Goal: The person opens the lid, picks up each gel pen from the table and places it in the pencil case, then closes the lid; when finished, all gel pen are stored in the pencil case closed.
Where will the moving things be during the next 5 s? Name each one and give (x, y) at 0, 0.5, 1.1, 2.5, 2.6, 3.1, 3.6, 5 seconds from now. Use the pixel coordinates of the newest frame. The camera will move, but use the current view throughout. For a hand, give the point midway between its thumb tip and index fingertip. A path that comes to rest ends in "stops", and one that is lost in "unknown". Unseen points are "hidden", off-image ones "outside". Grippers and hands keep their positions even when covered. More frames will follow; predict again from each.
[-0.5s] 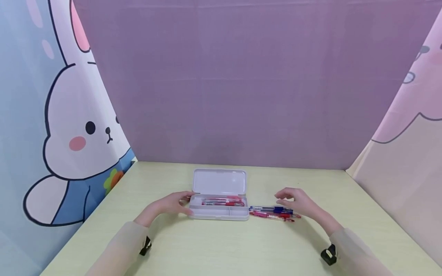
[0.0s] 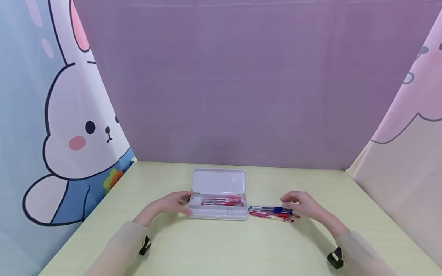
blue gel pen: (269, 208) (269, 208) (273, 206) (269, 200) (269, 199) (261, 197) (248, 195) (220, 200)
right hand: (281, 203) (282, 208) (287, 208) (285, 203) (284, 202) (276, 197) (265, 196) (234, 199)

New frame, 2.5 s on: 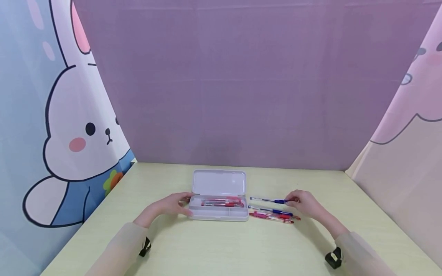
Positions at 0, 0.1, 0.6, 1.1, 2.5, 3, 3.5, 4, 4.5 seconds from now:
blue gel pen: (269, 200) (269, 199) (261, 197) (248, 195) (221, 201) (220, 204) stops
right hand: (285, 204) (284, 203) (276, 197) (265, 196) (234, 200) (233, 203) (235, 204) stops

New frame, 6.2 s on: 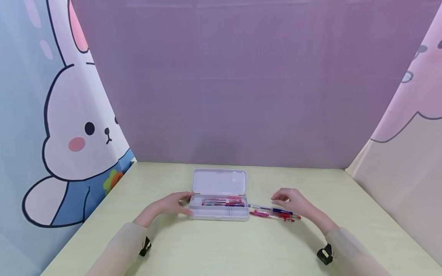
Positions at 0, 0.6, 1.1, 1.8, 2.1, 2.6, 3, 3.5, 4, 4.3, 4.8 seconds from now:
blue gel pen: (271, 209) (271, 209) (270, 209) (269, 206) (270, 206) (269, 202) (261, 197) (248, 192) (236, 193) (230, 191) (222, 194)
right hand: (272, 202) (278, 207) (281, 211) (282, 210) (282, 210) (282, 203) (274, 198) (261, 194) (251, 193) (244, 191) (235, 192)

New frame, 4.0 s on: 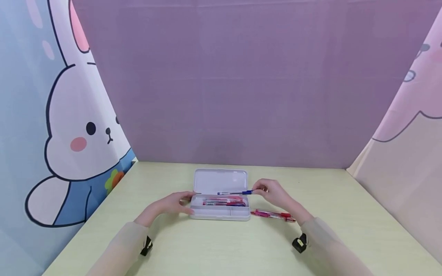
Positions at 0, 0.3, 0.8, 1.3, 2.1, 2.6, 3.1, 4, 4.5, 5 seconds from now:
blue gel pen: (238, 192) (231, 191) (223, 193) (220, 196) stops
right hand: (252, 193) (245, 191) (236, 192) (231, 194) (231, 197) (232, 196) (236, 193) (252, 193) (262, 197) (274, 202)

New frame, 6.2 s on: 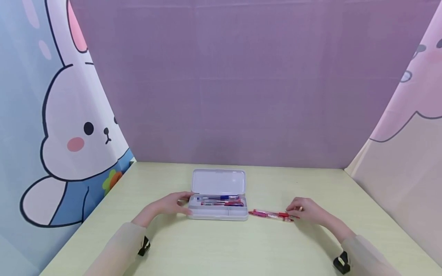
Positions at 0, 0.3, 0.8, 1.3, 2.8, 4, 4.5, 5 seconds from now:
red gel pen: (276, 214) (275, 213) (275, 212) (274, 208) (242, 192) (220, 197) (217, 198) (217, 200)
right hand: (286, 213) (286, 215) (287, 214) (288, 208) (256, 193) (232, 196) (228, 198) (229, 201)

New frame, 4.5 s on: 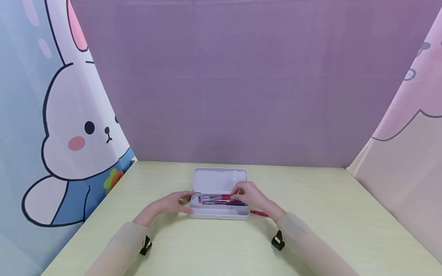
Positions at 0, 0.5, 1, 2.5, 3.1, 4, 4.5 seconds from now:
right hand: (229, 197) (230, 200) (232, 198) (240, 196) (253, 197) (277, 208) (280, 214)

